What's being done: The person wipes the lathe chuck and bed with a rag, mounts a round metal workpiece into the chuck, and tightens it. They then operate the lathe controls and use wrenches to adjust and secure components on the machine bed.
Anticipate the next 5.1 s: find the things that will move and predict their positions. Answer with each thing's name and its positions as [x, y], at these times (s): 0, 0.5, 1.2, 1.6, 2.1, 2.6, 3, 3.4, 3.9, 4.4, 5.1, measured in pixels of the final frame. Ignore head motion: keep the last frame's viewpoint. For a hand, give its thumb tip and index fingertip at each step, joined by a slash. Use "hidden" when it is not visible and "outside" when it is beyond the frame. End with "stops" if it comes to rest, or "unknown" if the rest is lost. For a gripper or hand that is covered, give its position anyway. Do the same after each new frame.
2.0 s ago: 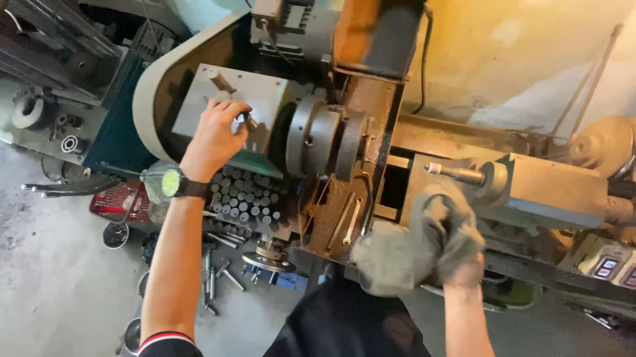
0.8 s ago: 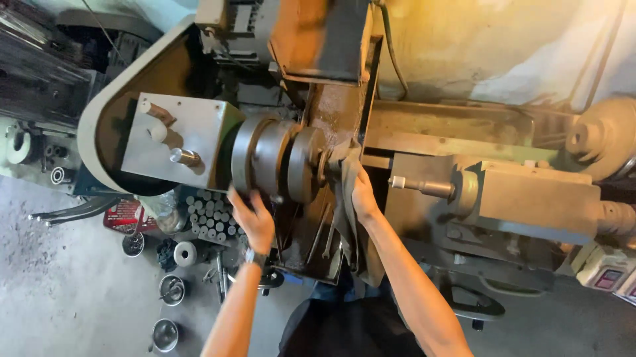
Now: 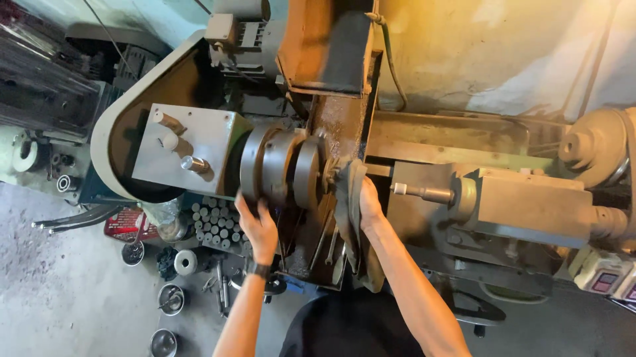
grey-green rag: [352, 213] [357, 263] [177, 257] [180, 233] [197, 227] stops
small steel pinion gear: [194, 165] [194, 165] [194, 165] [198, 182] [277, 260] [351, 196] [342, 180] stops
round steel lathe chuck: [281, 168] [273, 182] [273, 182] [273, 182] [273, 182] [297, 170] [293, 171] [294, 170] [294, 168] [293, 172] [293, 175]
left hand: [262, 199]/[245, 186] [333, 288]/[325, 253] [181, 258]/[154, 256] [200, 247]/[183, 233] [271, 272]/[264, 252] [272, 156]/[267, 135] [270, 154]/[269, 137] [272, 152]/[270, 137] [270, 153]/[268, 136] [269, 161]/[260, 137] [269, 162]/[260, 137]
right hand: [354, 168]/[338, 170] [373, 254]/[359, 240] [208, 291]/[197, 272] [196, 191]/[181, 172] [282, 265]/[283, 247] [347, 206]/[347, 193] [341, 187]/[346, 175] [339, 186]/[345, 173] [339, 184]/[343, 175] [357, 132]/[323, 143] [353, 134]/[322, 148]

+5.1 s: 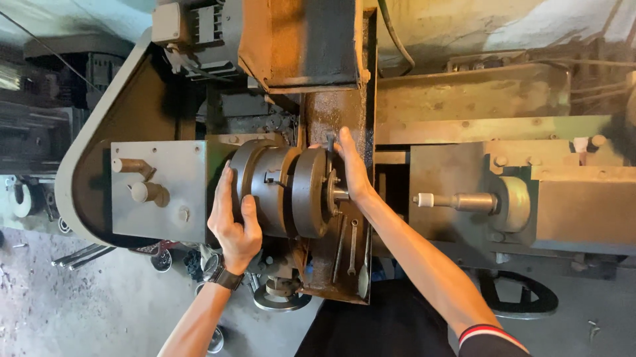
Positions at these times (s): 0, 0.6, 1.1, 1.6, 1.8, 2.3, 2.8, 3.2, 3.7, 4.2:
round steel lathe chuck: [282, 190] [279, 179] [292, 176] [283, 179] [273, 194] [269, 187] stops
long bent steel wrench bar: [346, 244] [346, 244] [354, 248] [346, 256] [319, 310] [309, 271] [314, 258] [321, 249] [322, 245] [324, 279]
left hand: [246, 194]/[227, 167] [239, 194]/[212, 172] [251, 192]/[221, 169] [243, 213]/[206, 190] [240, 239]/[205, 235] [357, 170]/[361, 164] [357, 172]/[354, 166] [349, 174]/[352, 167] [355, 166]/[358, 159] [365, 171]/[363, 164]
right hand: [345, 129]/[311, 148] [351, 261]/[361, 243] [349, 278]/[367, 271] [357, 263]/[357, 269] [338, 321]/[324, 313] [307, 260]/[301, 245] [313, 256]/[306, 247] [314, 253]/[308, 245] [310, 252]/[303, 244] [345, 311]/[328, 306]

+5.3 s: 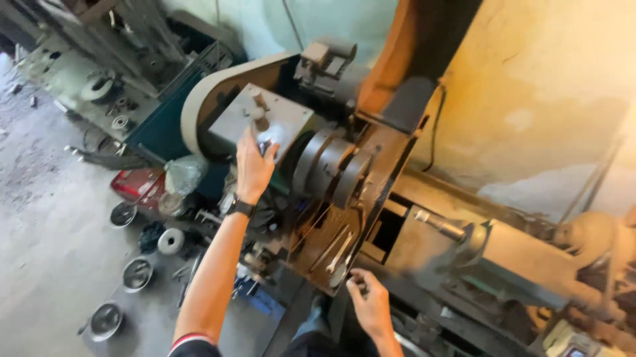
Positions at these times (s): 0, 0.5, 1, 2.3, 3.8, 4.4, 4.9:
small steel pinion gear: [265, 148] [312, 133] stops
curved grey-green chuck guard: [422, 60] [430, 37] hidden [378, 159] stops
feed handwheel with crank handle: [433, 341] [433, 341] [433, 341] [437, 336] [442, 341] outside outside
sliding grinding spindle carriage: [532, 266] [532, 266] [532, 266] [498, 238] [461, 207] [467, 209] [467, 209]
left hand: [275, 144]/[257, 128] outside unknown
right hand: [349, 284]/[352, 274] [375, 281]/[378, 276] [365, 267]/[366, 261] outside outside [535, 310]/[567, 314] [550, 317]/[569, 317]

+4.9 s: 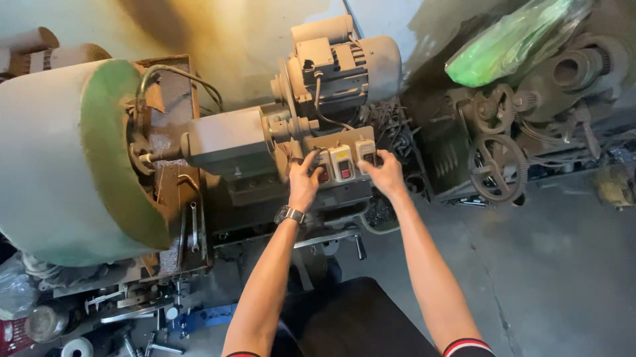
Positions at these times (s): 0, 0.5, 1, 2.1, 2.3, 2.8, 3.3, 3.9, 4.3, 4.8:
sliding grinding spindle carriage: [229, 139] [229, 139] [235, 135] [239, 133] stops
left hand: [321, 170]/[317, 151] [323, 174]/[317, 150] [276, 176]/[266, 151] [274, 171]/[258, 138] [271, 172]/[255, 140] [280, 172]/[263, 141] stops
right hand: [360, 164]/[375, 152] [373, 160]/[379, 155] [365, 234]/[371, 236] [338, 255]/[343, 254] [299, 264]/[301, 264] [325, 262]/[325, 262] [360, 249]/[364, 254] [289, 265]/[289, 272] [347, 252]/[351, 257] [343, 252]/[348, 258]

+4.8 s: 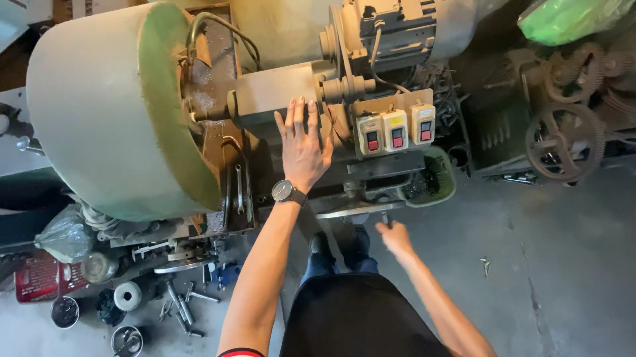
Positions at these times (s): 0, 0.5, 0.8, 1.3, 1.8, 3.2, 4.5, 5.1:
feed handwheel with crank handle: [360, 209] [363, 209] [360, 209] [361, 208] [357, 212] [367, 206] [378, 202] [367, 228]
sliding grinding spindle carriage: [276, 93] [275, 94] [279, 90] [279, 90] [258, 99] [288, 89] [280, 96] [292, 119]
left hand: [329, 139]/[310, 102] [321, 139]/[303, 102] [323, 138]/[304, 102] [328, 140]/[311, 101] [332, 159]/[324, 133] [377, 171]/[380, 138] [362, 190]/[353, 165] [332, 230]/[323, 209]
right hand: [377, 225]/[381, 231] [321, 233]/[323, 238] [380, 224]/[384, 230] [385, 223]/[390, 228] [313, 238]/[316, 247] [401, 172]/[407, 138] [415, 200]/[422, 192] [326, 243]/[330, 240]

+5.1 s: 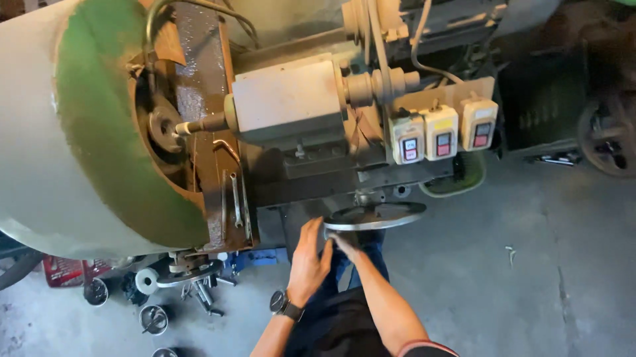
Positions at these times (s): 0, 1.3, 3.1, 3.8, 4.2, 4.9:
small steel pinion gear: outside outside hidden [21, 216] [145, 239] [181, 139]
round steel lathe chuck: hidden hidden [85, 157] [85, 157] [85, 157] [118, 142]
curved grey-green chuck guard: [84, 129] [84, 129] hidden outside stops
feed handwheel with crank handle: [375, 215] [363, 224] stops
sliding grinding spindle carriage: [288, 99] [327, 99] stops
left hand: [328, 240]/[318, 217] [230, 272]/[203, 266] unknown
right hand: [330, 231]/[336, 226] [388, 238]/[395, 224] [205, 222]/[204, 218] [173, 248]/[173, 235] [179, 245]/[177, 221] [193, 153]/[194, 140]

